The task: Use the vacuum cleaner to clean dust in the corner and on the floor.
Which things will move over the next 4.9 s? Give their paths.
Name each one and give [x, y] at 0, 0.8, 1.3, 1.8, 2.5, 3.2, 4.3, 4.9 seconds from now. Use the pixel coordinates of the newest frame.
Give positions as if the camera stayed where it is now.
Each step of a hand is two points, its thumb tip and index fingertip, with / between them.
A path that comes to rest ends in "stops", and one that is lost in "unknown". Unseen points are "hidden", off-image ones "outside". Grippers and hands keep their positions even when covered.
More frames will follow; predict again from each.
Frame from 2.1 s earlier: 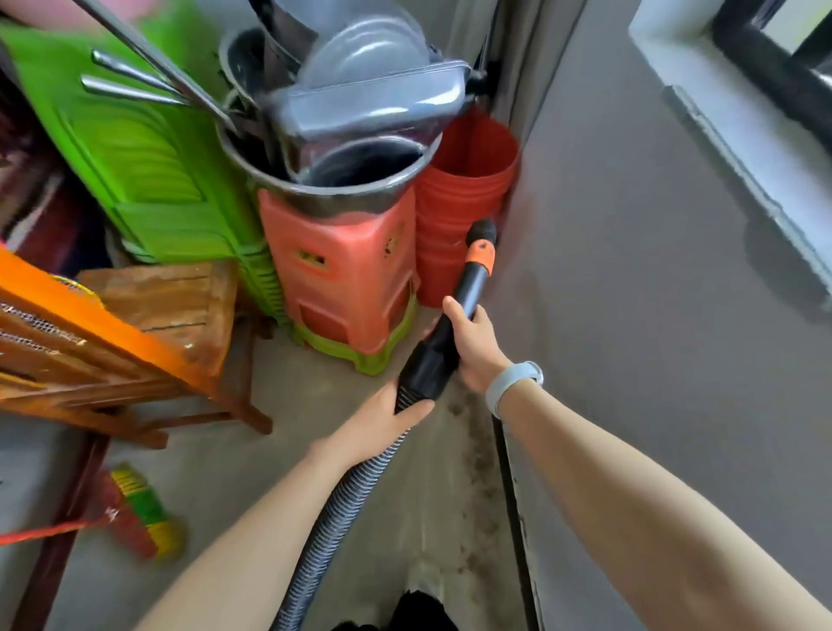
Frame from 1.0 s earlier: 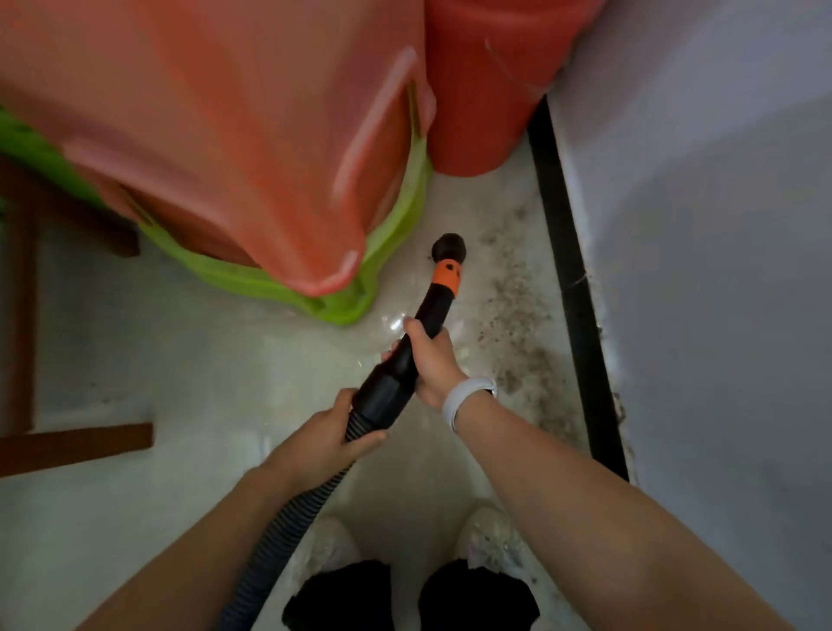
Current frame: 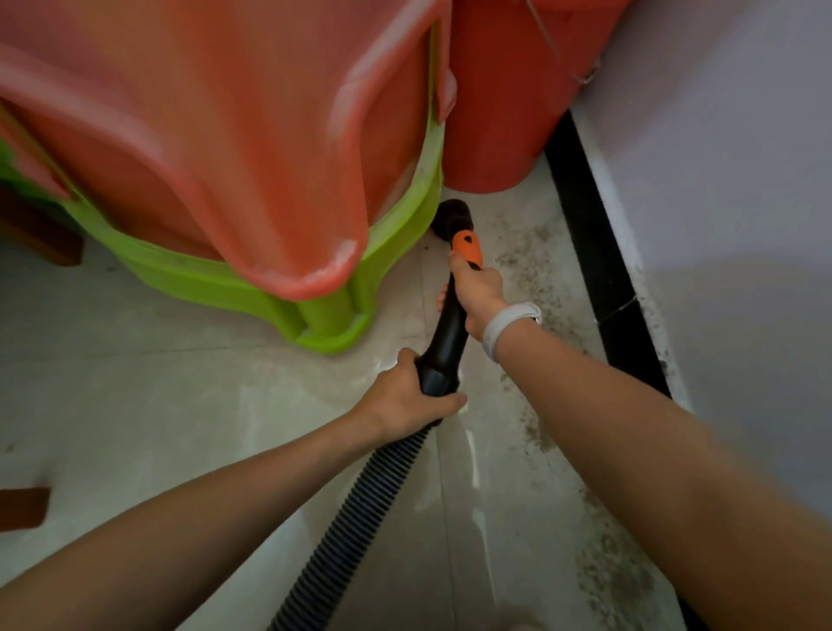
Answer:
black vacuum hose with orange-collared nozzle: [447, 341] [429, 393] [468, 342] [484, 293] [480, 313] [475, 280] [451, 362] [459, 370]
left hand: [463, 396]/[428, 368] [439, 480]/[416, 427] [459, 411]/[447, 359] [481, 338]/[464, 305] [465, 371]/[457, 325] [468, 334]/[454, 297] [449, 399]/[438, 396] [465, 407]/[445, 406]
right hand: [446, 258]/[451, 277] [416, 309]/[424, 321] [479, 271]/[480, 289] [510, 226]/[509, 242] [503, 249]/[496, 270] [503, 214]/[485, 242] [464, 285]/[462, 308] [480, 295]/[478, 310]

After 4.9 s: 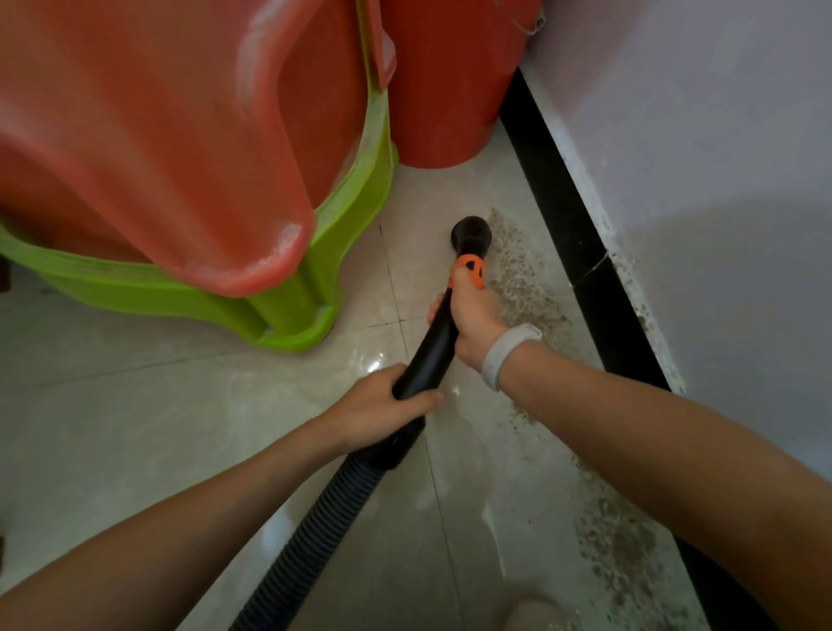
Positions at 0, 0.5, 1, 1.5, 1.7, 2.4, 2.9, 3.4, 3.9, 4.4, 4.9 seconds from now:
black vacuum hose with orange-collared nozzle: [434, 351] [450, 304] [486, 340] [483, 393] [485, 402] [440, 333] [407, 371] [429, 336] [409, 375] [368, 405] [298, 450]
left hand: [444, 388]/[424, 390] [455, 330]/[441, 337] [486, 368]/[470, 372] [475, 432]/[458, 431] [480, 437]/[460, 438] [438, 370]/[420, 369] [409, 390]/[395, 410] [433, 354]/[412, 371] [407, 399]/[388, 411] [363, 425]/[345, 446] [294, 473]/[274, 495]
right hand: [448, 270]/[447, 286] [466, 227]/[463, 245] [514, 265]/[508, 284] [521, 320]/[511, 333] [522, 326]/[514, 339] [471, 237]/[466, 260] [416, 293]/[420, 308] [437, 271]/[438, 290] [428, 308]/[429, 325] [390, 339]/[399, 349] [312, 377]/[322, 387]

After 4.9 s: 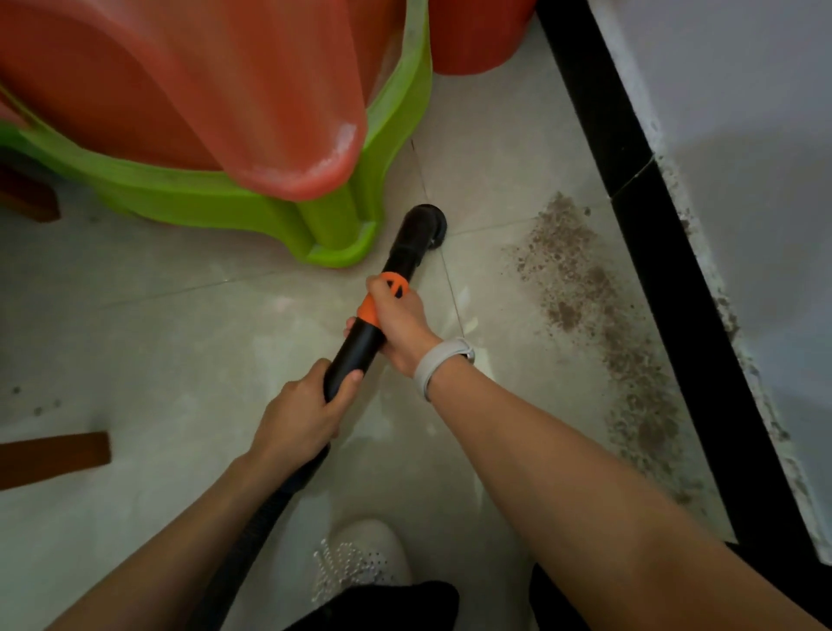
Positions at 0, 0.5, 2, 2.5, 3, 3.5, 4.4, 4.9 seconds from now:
black vacuum hose with orange-collared nozzle: [358, 351] [383, 409] [389, 470] [403, 352] [433, 372] [435, 384] [472, 367] [462, 329]
left hand: [357, 369]/[340, 389] [380, 430]/[360, 431] [378, 517]/[361, 487] [407, 367]/[382, 393] [437, 390]/[409, 404] [438, 403]/[408, 417] [472, 387]/[446, 392] [467, 347]/[433, 365]
right hand: [363, 286]/[372, 296] [416, 346]/[417, 358] [426, 403]/[426, 416] [420, 293]/[424, 304] [458, 317]/[460, 327] [465, 331]/[467, 340] [496, 310]/[499, 322] [485, 280]/[488, 289]

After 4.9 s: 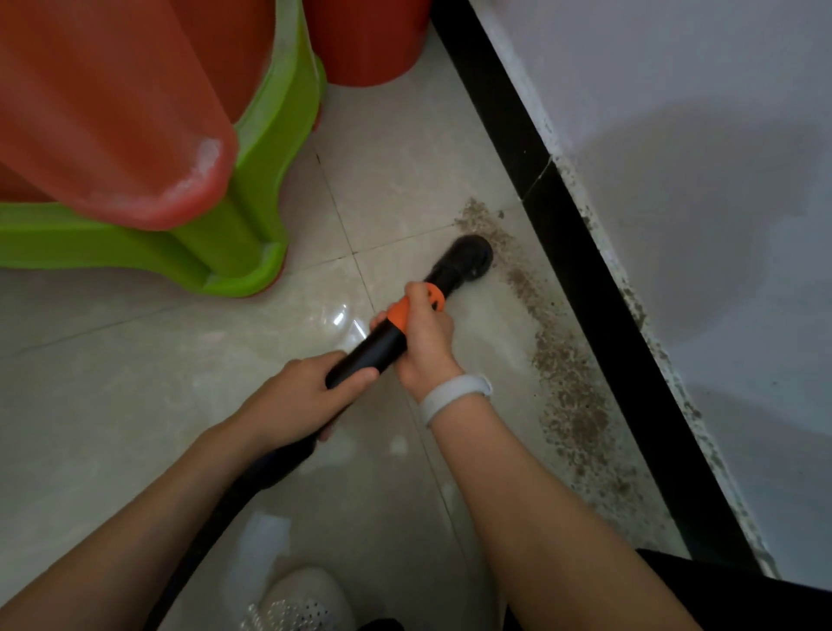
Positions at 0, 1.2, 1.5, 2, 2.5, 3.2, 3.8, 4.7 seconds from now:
black vacuum hose with orange-collared nozzle: [377, 350] [405, 268] [436, 317] [430, 275] [456, 391] [439, 397] [398, 365] [342, 474]
left hand: [379, 371]/[351, 393] [415, 276]/[393, 304] [441, 325]/[416, 346] [438, 282]/[414, 311] [454, 404]/[431, 417] [437, 410]/[406, 425] [399, 381]/[366, 410] [349, 507]/[315, 519]
right hand: [399, 295]/[402, 305] [414, 213]/[419, 221] [451, 259]/[454, 268] [441, 221]/[444, 231] [491, 343]/[495, 353] [476, 350]/[477, 363] [421, 309]/[425, 321] [356, 419]/[366, 427]

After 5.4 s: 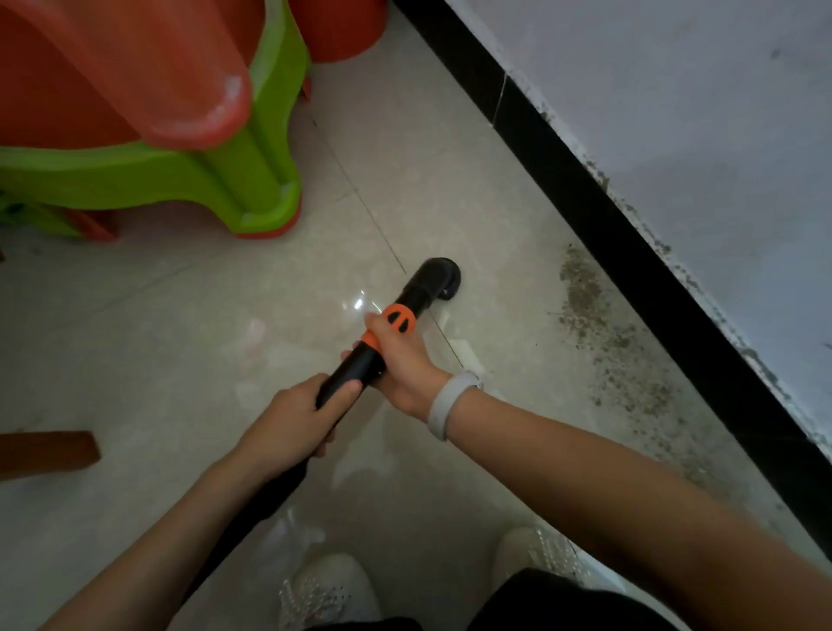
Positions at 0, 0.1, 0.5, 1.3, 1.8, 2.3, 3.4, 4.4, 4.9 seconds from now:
black vacuum hose with orange-collared nozzle: [356, 368] [336, 362] [300, 442] [365, 411] [453, 415] [351, 451] [320, 450] [423, 389] [495, 450]
left hand: [357, 380]/[339, 407] [340, 375]/[323, 405] [321, 453]/[294, 479] [387, 425]/[361, 443] [469, 428]/[436, 440] [393, 471]/[344, 487] [346, 451]/[317, 471] [446, 401]/[412, 408] [501, 473]/[473, 459]
right hand: [359, 321]/[368, 332] [342, 305]/[353, 319] [328, 371]/[333, 383] [410, 355]/[412, 367] [489, 362]/[493, 374] [383, 386]/[387, 398] [354, 377]/[359, 386] [465, 322]/[461, 338] [559, 388]/[552, 401]

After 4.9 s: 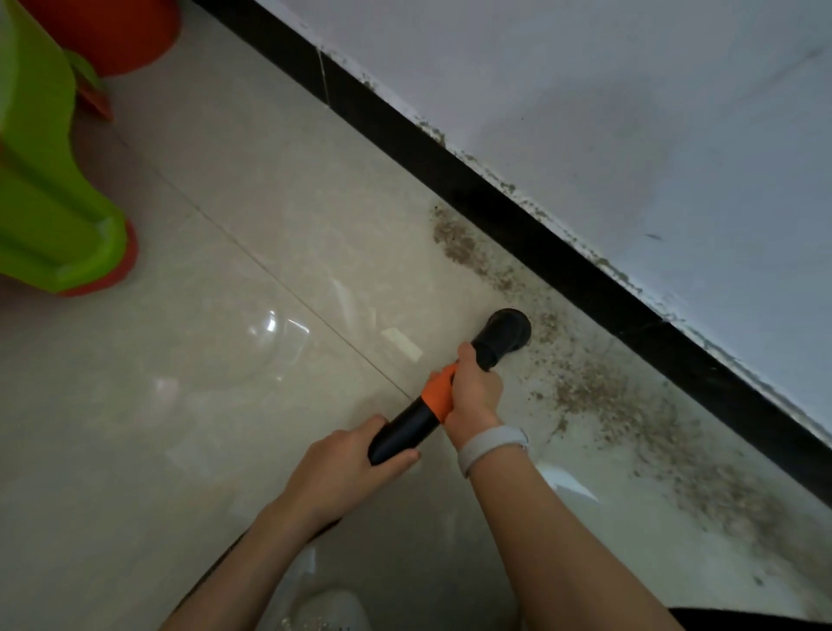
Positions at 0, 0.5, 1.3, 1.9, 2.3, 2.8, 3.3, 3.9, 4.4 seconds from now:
black vacuum hose with orange-collared nozzle: [408, 428] [360, 331] [401, 388] [393, 328] [427, 385] [417, 372] [492, 434] [446, 444] [391, 436]
left hand: [416, 448]/[388, 445] [379, 348]/[354, 359] [407, 414]/[383, 431] [400, 345]/[390, 370] [424, 405]/[409, 419] [421, 390]/[407, 407] [493, 459]/[461, 458] [440, 471]/[411, 472] [391, 468]/[358, 484]
right hand: [454, 347]/[452, 361] [365, 266]/[372, 278] [414, 308]/[418, 323] [396, 254]/[397, 270] [454, 308]/[452, 323] [437, 291]/[436, 305] [533, 367]/[532, 382] [491, 376]/[490, 393] [430, 361]/[432, 375]

